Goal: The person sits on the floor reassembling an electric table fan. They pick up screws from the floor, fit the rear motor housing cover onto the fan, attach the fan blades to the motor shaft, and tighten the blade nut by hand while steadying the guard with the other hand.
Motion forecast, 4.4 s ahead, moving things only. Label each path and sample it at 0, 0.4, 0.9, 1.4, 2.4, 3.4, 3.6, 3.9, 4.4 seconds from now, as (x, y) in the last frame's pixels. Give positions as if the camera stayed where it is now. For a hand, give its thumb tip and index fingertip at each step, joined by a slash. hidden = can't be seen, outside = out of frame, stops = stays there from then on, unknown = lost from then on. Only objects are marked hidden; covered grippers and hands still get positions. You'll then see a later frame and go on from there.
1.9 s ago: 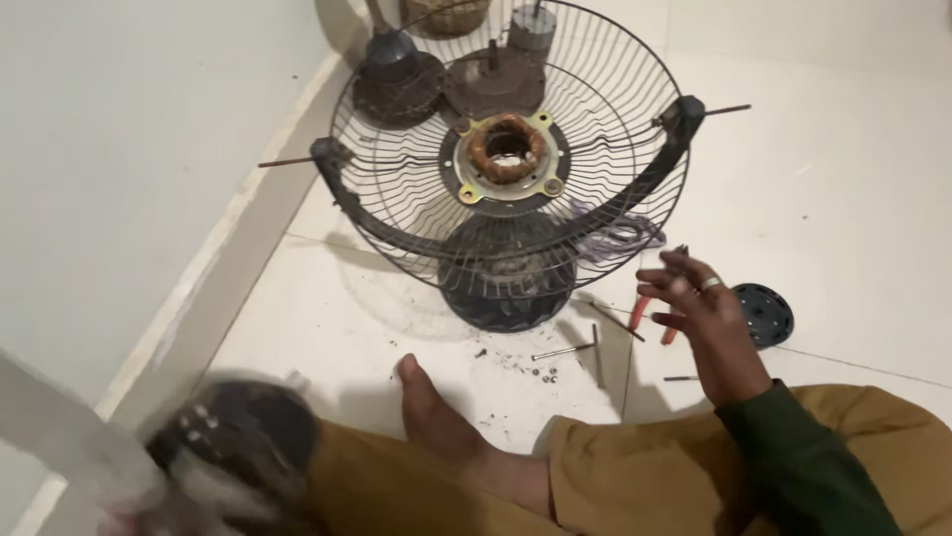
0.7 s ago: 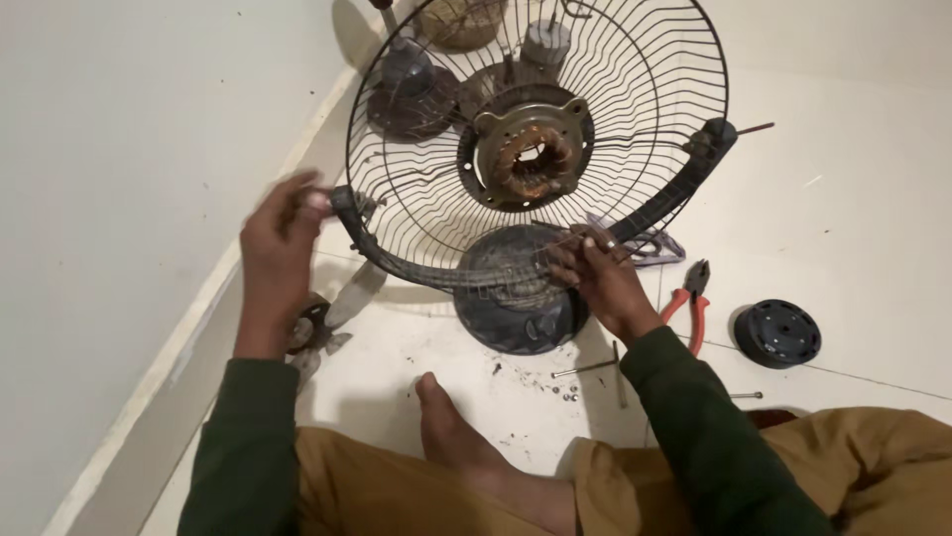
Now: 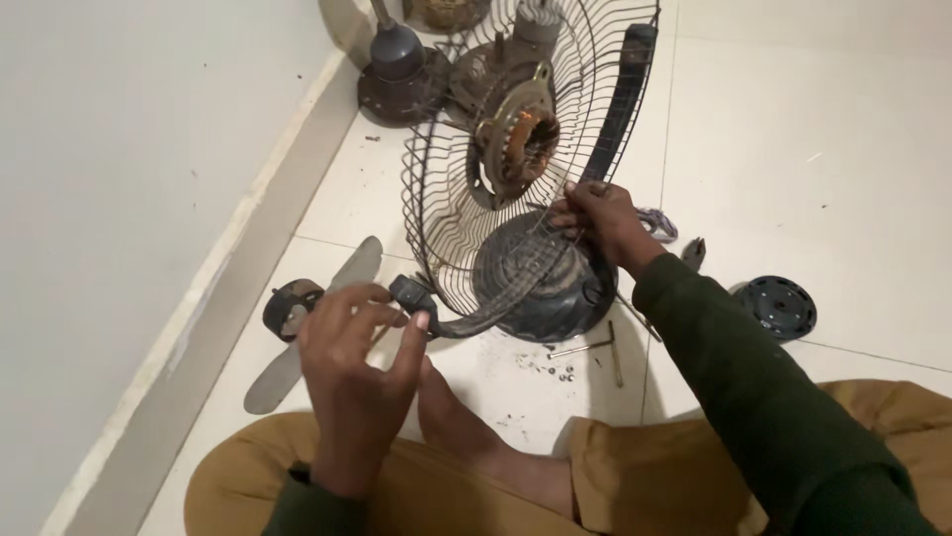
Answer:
table fan with wire guard and black stand: (521, 167) (532, 181) (475, 184) (487, 190) (480, 193) (450, 180) (443, 181) (446, 187) (459, 192)
round black motor cover: (776, 308) (776, 308) (776, 308) (757, 309) (571, 277) (472, 154) (465, 160) (468, 169) (472, 177)
left hand: (421, 316)/(399, 314) (446, 291)/(407, 254) (425, 318)/(365, 286) (404, 317)/(293, 280) (427, 273)/(319, 154) (465, 304)/(391, 180) (449, 297)/(355, 166) (436, 289)/(328, 173) (441, 289)/(346, 179)
right hand: (569, 183)/(564, 193) (665, 228)/(631, 238) (624, 240)/(583, 251) (716, 336)/(752, 270) (616, 257)/(566, 241) (463, 179)/(506, 107) (452, 197)/(496, 110) (452, 214)/(511, 113) (536, 314)/(547, 292)

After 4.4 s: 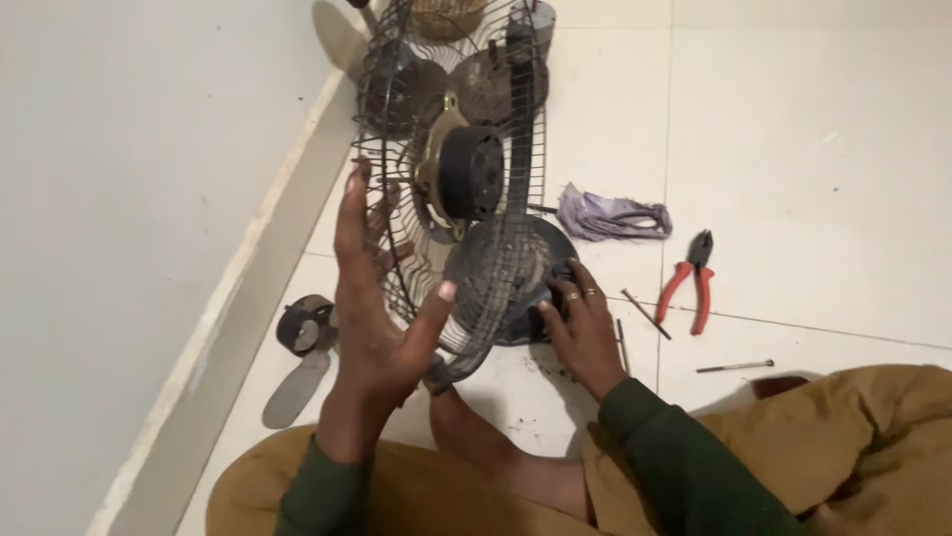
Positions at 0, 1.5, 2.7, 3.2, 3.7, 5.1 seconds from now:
table fan with wire guard and black stand: (461, 191) (449, 189) (462, 187) (464, 189) (492, 183) (483, 216)
round black motor cover: (470, 171) (470, 171) (528, 176) (576, 262) (537, 301) (431, 424)
left hand: (446, 282)/(351, 183) (427, 279)/(341, 191) (438, 280)/(350, 191) (442, 284)/(354, 187) (569, 351)/(561, 272) (390, 352)/(418, 299)
right hand: (545, 306)/(555, 284) (537, 305)/(546, 277) (523, 170)/(531, 126) (624, 236)/(557, 221) (587, 269)/(526, 258) (446, 453)/(411, 440)

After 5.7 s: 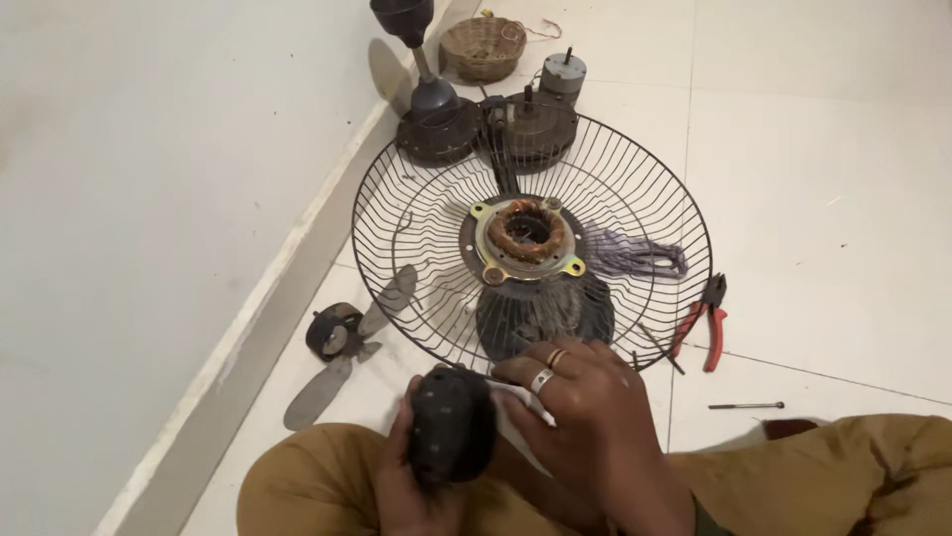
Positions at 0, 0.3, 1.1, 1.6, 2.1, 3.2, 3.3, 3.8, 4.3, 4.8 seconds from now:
table fan with wire guard and black stand: (530, 250) (524, 243) (541, 222) (551, 214) (556, 213) (548, 211) stops
round black motor cover: (451, 426) (412, 411) (450, 218) (495, 201) (505, 191) (490, 189) stops
left hand: (398, 408)/(420, 379) (353, 399)/(407, 365) (410, 212)/(436, 203) (452, 212)/(456, 185) (479, 203)/(472, 158) (352, 294)/(344, 277) (340, 274)/(329, 259) (368, 321)/(345, 290) (458, 392)/(480, 387) (457, 408)/(463, 384)
right hand: (505, 397)/(509, 371) (558, 360)/(551, 335) (644, 322)/(612, 303) (640, 325)/(608, 301) (638, 320)/(603, 294) (636, 314)/(604, 290) (638, 315)/(610, 290) (645, 303)/(615, 277) (643, 303)/(614, 276) (635, 302)/(608, 273)

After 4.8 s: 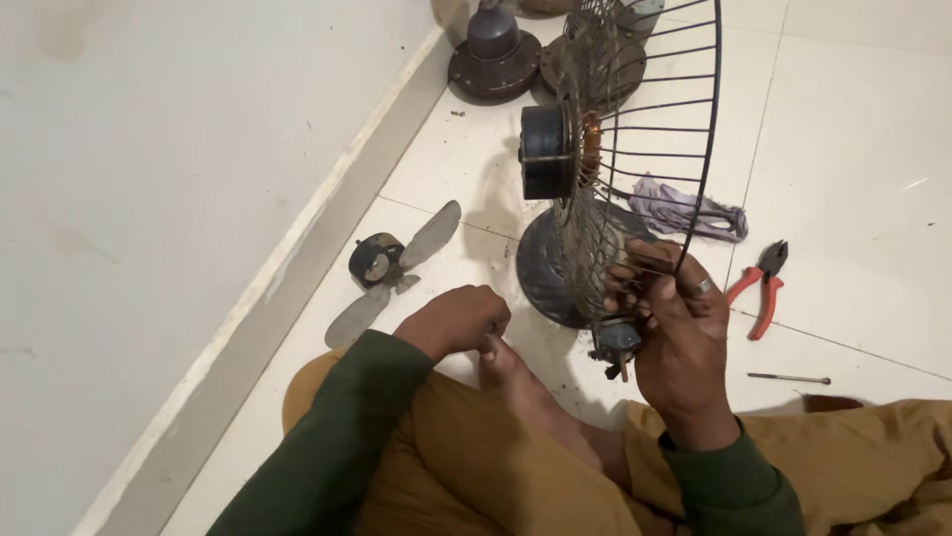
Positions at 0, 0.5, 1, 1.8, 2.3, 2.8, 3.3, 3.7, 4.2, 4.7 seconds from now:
table fan with wire guard and black stand: (595, 171) (593, 173) (589, 171) (587, 171) (576, 185) (584, 200) (600, 190) (600, 190) (600, 190) (572, 192)
metal fan blades with rotor and housing: (387, 268) (387, 268) (387, 268) (394, 263) (373, 212) (358, 214) (262, 240) (608, 240) (773, 261) (744, 123)
left hand: (483, 354)/(490, 333) (482, 344)/(482, 326) (478, 340)/(486, 320) (402, 268)/(373, 250) (383, 208)/(346, 198) (367, 208)/(316, 197) (310, 265)/(165, 260) (632, 286)/(495, 188) (452, 229)/(407, 194) (481, 187)/(474, 157)
right hand: (667, 276)/(645, 245) (661, 276)/(636, 248) (659, 275)/(631, 247) (649, 279)/(637, 252) (652, 280)/(643, 264) (656, 286)/(644, 274) (612, 302)/(609, 285) (666, 380)/(776, 232) (862, 283)/(774, 223) (708, 145)/(793, 22)

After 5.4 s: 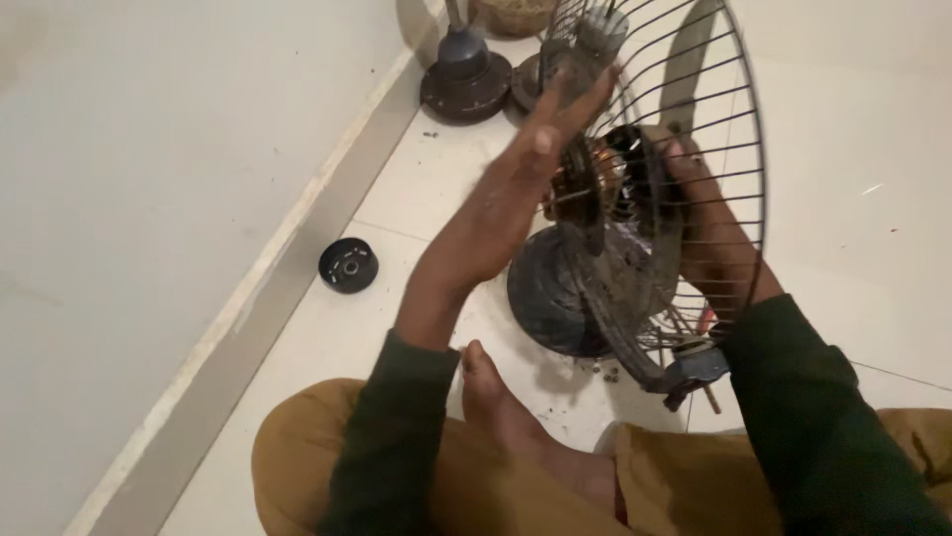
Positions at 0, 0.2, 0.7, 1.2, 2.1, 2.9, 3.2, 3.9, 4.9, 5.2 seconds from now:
table fan with wire guard and black stand: (617, 201) (618, 199) (583, 194) (593, 188) (585, 198) (585, 199) (589, 198) (607, 192) (610, 184) (606, 184)
metal fan blades with rotor and housing: (654, 171) (670, 164) (652, 139) (634, 153) (619, 162) (619, 175) (631, 176) (650, 173) (660, 160) (656, 158)
left hand: (541, 147)/(602, 81) (530, 163)/(599, 98) (434, 134)/(519, 75) (539, 203)/(513, 170) (543, 207)/(511, 143) (550, 204)/(510, 136) (555, 208)/(518, 131) (570, 202)/(516, 125) (580, 202)/(527, 125) (576, 196)/(522, 119)
right hand: (675, 150)/(639, 139) (675, 152)/(644, 138) (627, 162)/(585, 160) (628, 150)/(590, 154) (622, 116)/(565, 169) (592, 233)/(615, 138) (601, 192)/(581, 160) (668, 152)/(610, 120) (650, 145)/(654, 67) (644, 149)/(625, 80)

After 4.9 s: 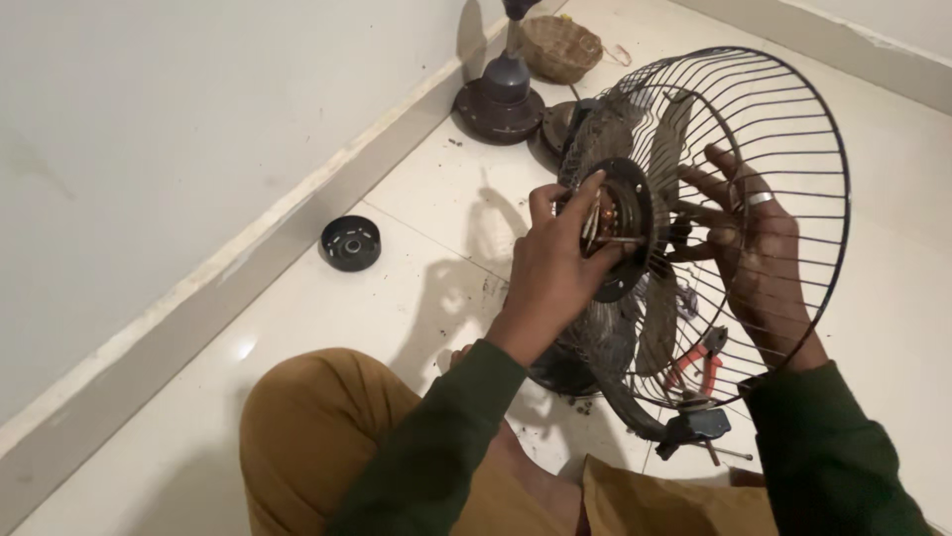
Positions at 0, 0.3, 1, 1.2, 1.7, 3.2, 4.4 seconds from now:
table fan with wire guard and black stand: (643, 241) (640, 242) (614, 252) (600, 260) (603, 266) (601, 278) (590, 264)
metal fan blades with rotor and housing: (669, 231) (666, 232) (653, 230) (641, 232) (624, 215) stops
round black motor cover: (351, 243) (351, 243) (351, 243) (351, 243) (351, 243) (378, 255) (560, 288)
left hand: (623, 251)/(597, 171) (622, 244)/(596, 165) (591, 267)/(571, 190) (588, 268)/(564, 200) (598, 293)/(572, 241) (380, 253)/(354, 242) (524, 238)/(572, 242)
right hand: (715, 220)/(715, 156) (710, 223)/(690, 160) (694, 227)/(688, 185) (680, 226)/(677, 190) (639, 223)/(636, 185) (739, 480)/(727, 457) (629, 514)/(632, 473)

